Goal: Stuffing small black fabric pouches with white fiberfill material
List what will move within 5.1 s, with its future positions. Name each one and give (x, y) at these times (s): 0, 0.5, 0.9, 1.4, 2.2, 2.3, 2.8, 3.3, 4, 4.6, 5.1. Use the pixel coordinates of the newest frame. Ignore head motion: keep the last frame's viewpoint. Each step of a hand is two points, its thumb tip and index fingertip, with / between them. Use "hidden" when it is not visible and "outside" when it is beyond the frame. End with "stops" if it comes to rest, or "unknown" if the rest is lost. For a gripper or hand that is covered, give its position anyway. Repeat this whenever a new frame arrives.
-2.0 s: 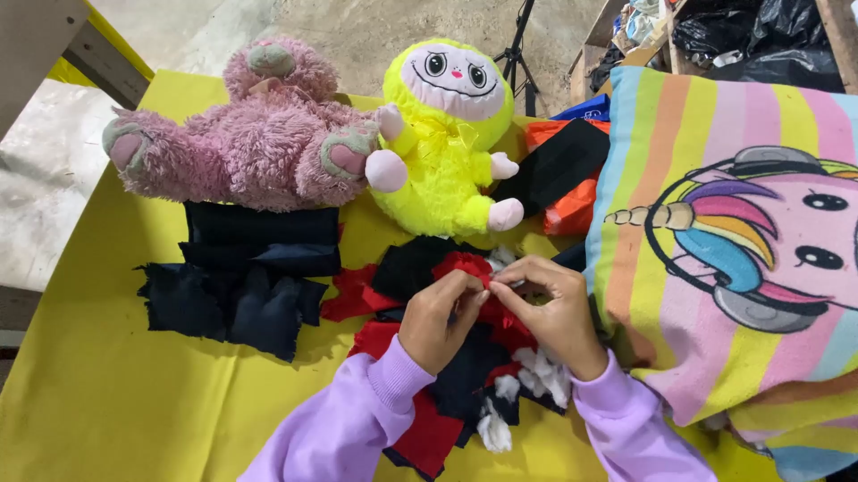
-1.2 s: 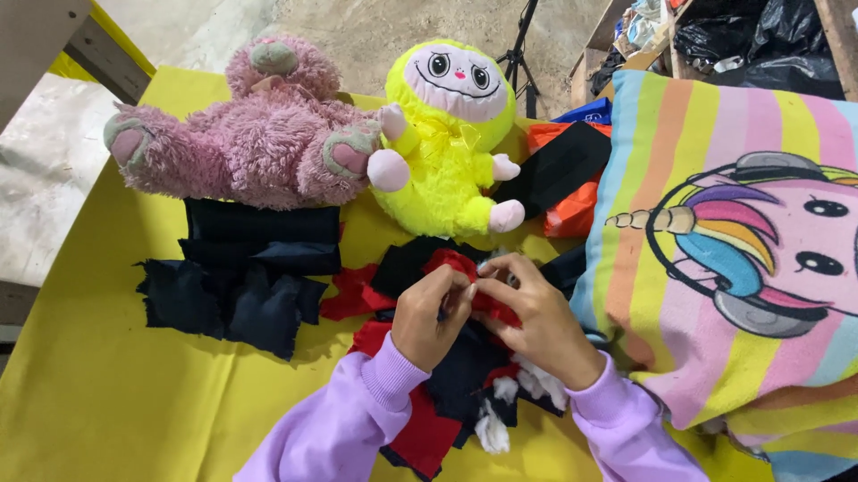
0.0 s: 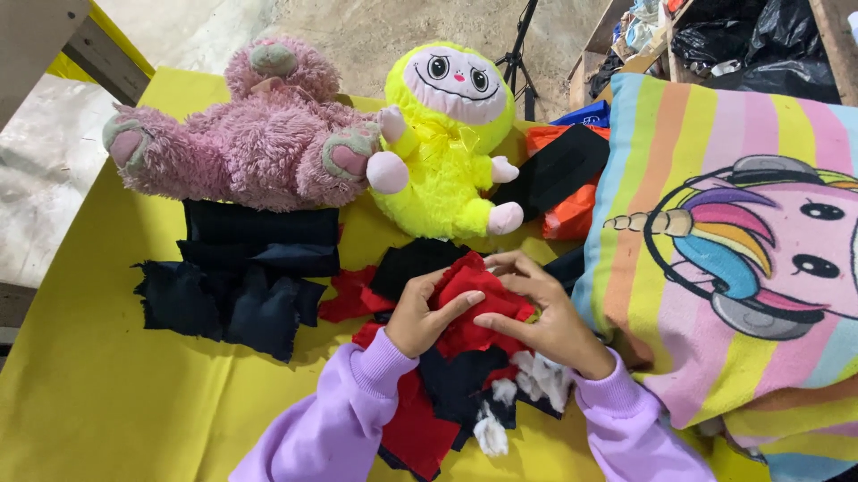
red fabric pouch: (476, 303) (473, 297) (474, 303) (457, 300) stops
left hand: (490, 290)/(480, 298) (486, 293)/(478, 296) (480, 281)/(475, 298) (462, 277)/(455, 283) (477, 295)/(475, 290) (478, 297)/(474, 291) (470, 290)/(467, 285) (478, 297)/(478, 290) (480, 295)/(480, 283) (477, 294)/(475, 291) (478, 298)/(475, 295)
right hand: (474, 320)/(475, 293) (468, 317)/(461, 280) (471, 315)/(465, 285) (509, 292)/(505, 281) (496, 283)/(495, 270) (489, 288)/(486, 270) (487, 286)/(491, 278) (502, 270)/(508, 265) (487, 283)/(484, 286) (493, 282)/(489, 288) (484, 296)/(482, 296)

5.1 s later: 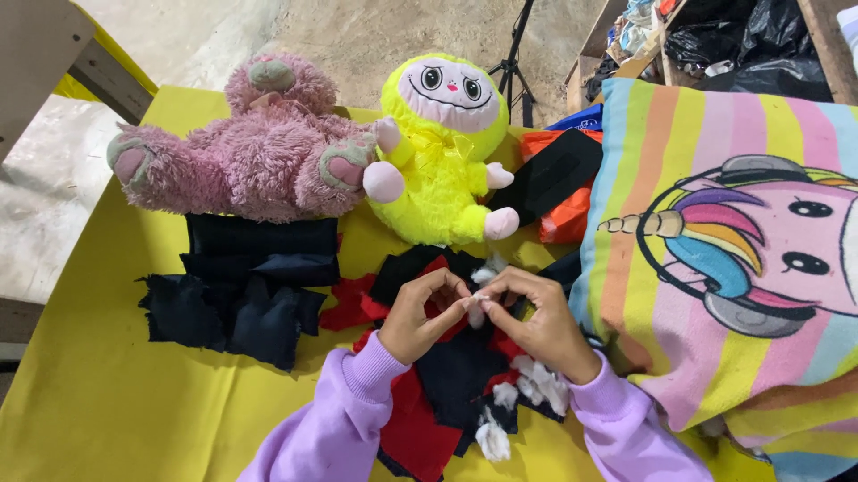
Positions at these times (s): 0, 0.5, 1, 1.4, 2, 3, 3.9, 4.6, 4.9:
white fiberfill tuft: (476, 308) (478, 296) (474, 307) (479, 306) (479, 305) (482, 297) stops

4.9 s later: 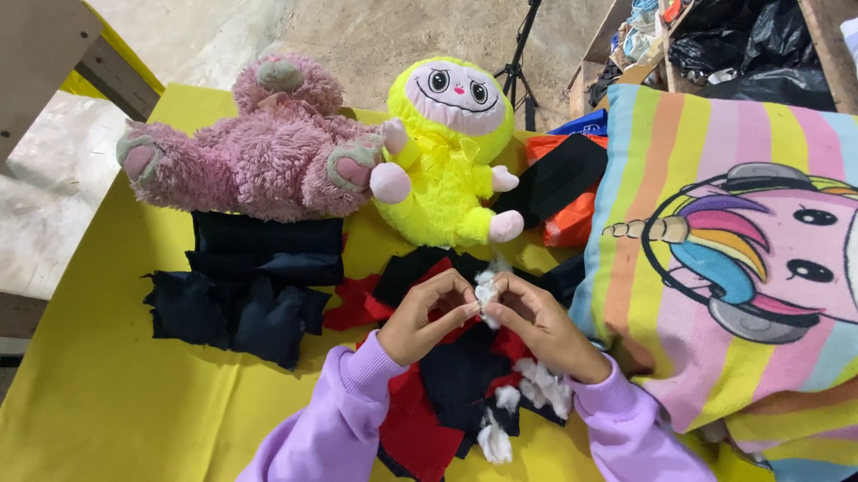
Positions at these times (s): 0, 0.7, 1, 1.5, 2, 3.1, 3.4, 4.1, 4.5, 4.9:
left hand: (478, 307)/(478, 308) (475, 310)/(472, 311) (482, 313)/(479, 302) (489, 323)/(484, 313) (473, 303)/(472, 302) (467, 301)/(467, 301) (470, 304)/(469, 304) (474, 300)/(473, 297) (478, 307)/(475, 306) (476, 298)/(478, 292)
right hand: (488, 303)/(491, 311) (493, 300)/(495, 310) (485, 300)/(490, 309) (497, 287)/(499, 297) (501, 291)/(507, 297) (494, 297)/(495, 301) (488, 305)/(492, 304) (472, 311)/(481, 312) (489, 297)/(494, 301) (483, 299)/(486, 304)

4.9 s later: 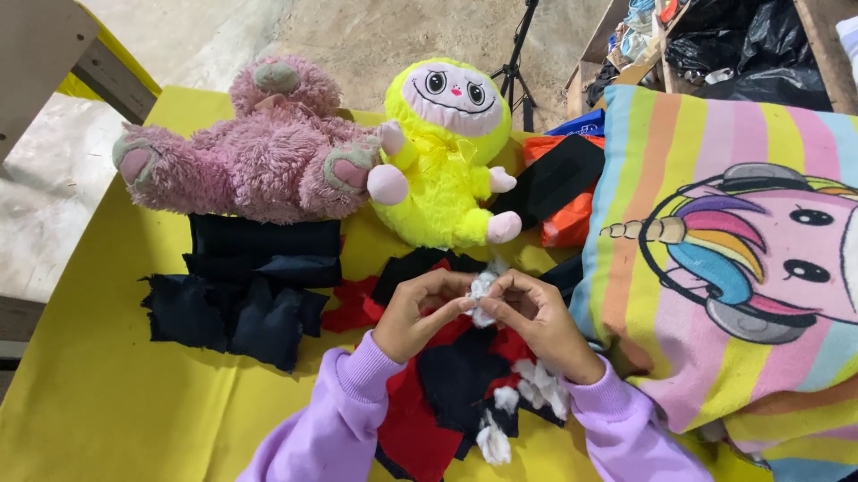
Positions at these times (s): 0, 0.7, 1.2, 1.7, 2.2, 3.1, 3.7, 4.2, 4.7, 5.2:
red fabric pouch: (450, 317) (450, 317) (457, 304) (463, 302) (467, 303) (471, 306) (469, 306) (459, 311) stops
white fiberfill tuft: (481, 299) (482, 302) (510, 274) (509, 279) (498, 290) (501, 289) (485, 298) (475, 310) (483, 304) (489, 317)
left hand: (474, 297)/(477, 292) (475, 309)/(479, 303) (475, 337)/(451, 244) (457, 327)/(467, 247) (468, 324)/(479, 254) (471, 324)/(482, 259) (475, 325)/(481, 262) (474, 343)/(464, 248) (484, 337)/(479, 269) (475, 325)/(468, 297)
right hand: (481, 299)/(485, 303) (478, 307)/(480, 299) (508, 282)/(511, 255) (511, 281)/(516, 272) (491, 297)/(499, 286) (503, 294)/(499, 282) (487, 302)/(481, 300) (476, 311)/(476, 300) (477, 315)/(489, 301) (474, 330)/(494, 307)

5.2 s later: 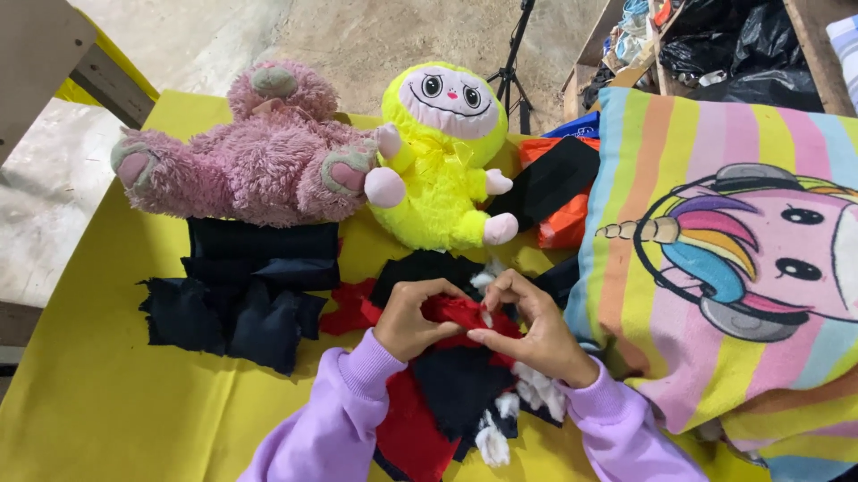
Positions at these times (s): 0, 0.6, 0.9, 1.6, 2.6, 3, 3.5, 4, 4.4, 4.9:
red fabric pouch: (459, 316) (454, 304) (457, 310) (457, 308) (467, 312) (460, 310) (461, 314) (452, 315) (444, 325) (447, 331)
left hand: (473, 327)/(466, 299) (473, 311)/(460, 290) (475, 310)/(466, 296) (477, 315)/(468, 304) (476, 317)/(464, 302) (473, 316)/(463, 293) (477, 307)/(465, 302) (470, 304)/(455, 308) (466, 320)/(455, 308) (471, 302)/(476, 283)
right hand: (472, 331)/(491, 309) (473, 308)/(477, 290) (471, 331)/(469, 307) (464, 330)/(476, 309) (468, 330)/(470, 302) (470, 320)/(489, 311) (472, 343)/(485, 318) (507, 276)/(499, 270) (489, 305)/(483, 291) (489, 288)/(480, 280)

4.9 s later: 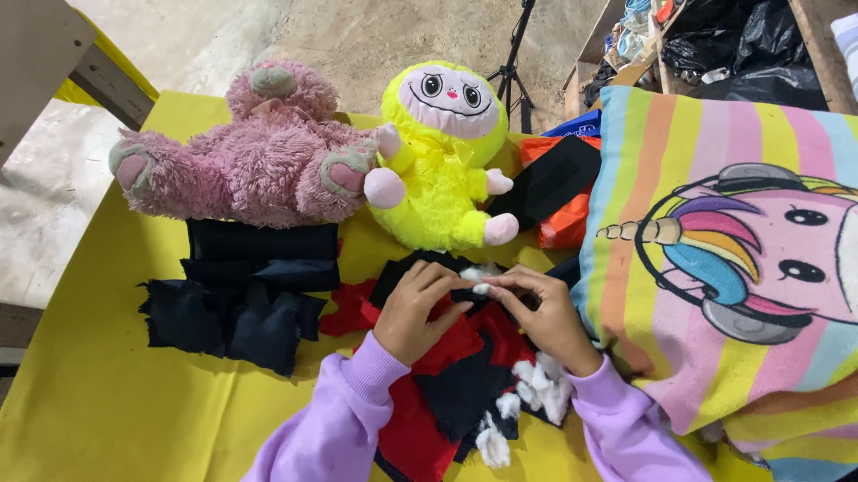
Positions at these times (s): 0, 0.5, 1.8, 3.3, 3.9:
white fiberfill tuft: (481, 288) (479, 298) (484, 307) (483, 299) (488, 301)
left hand: (471, 302)/(476, 284) (475, 305)/(471, 296) (478, 315)/(475, 312) (472, 310)/(469, 309) (466, 304)/(466, 304)
right hand: (489, 289)/(480, 280) (488, 302)/(481, 291) (492, 299)/(502, 285) (475, 321)/(489, 281) (494, 308)/(507, 275)

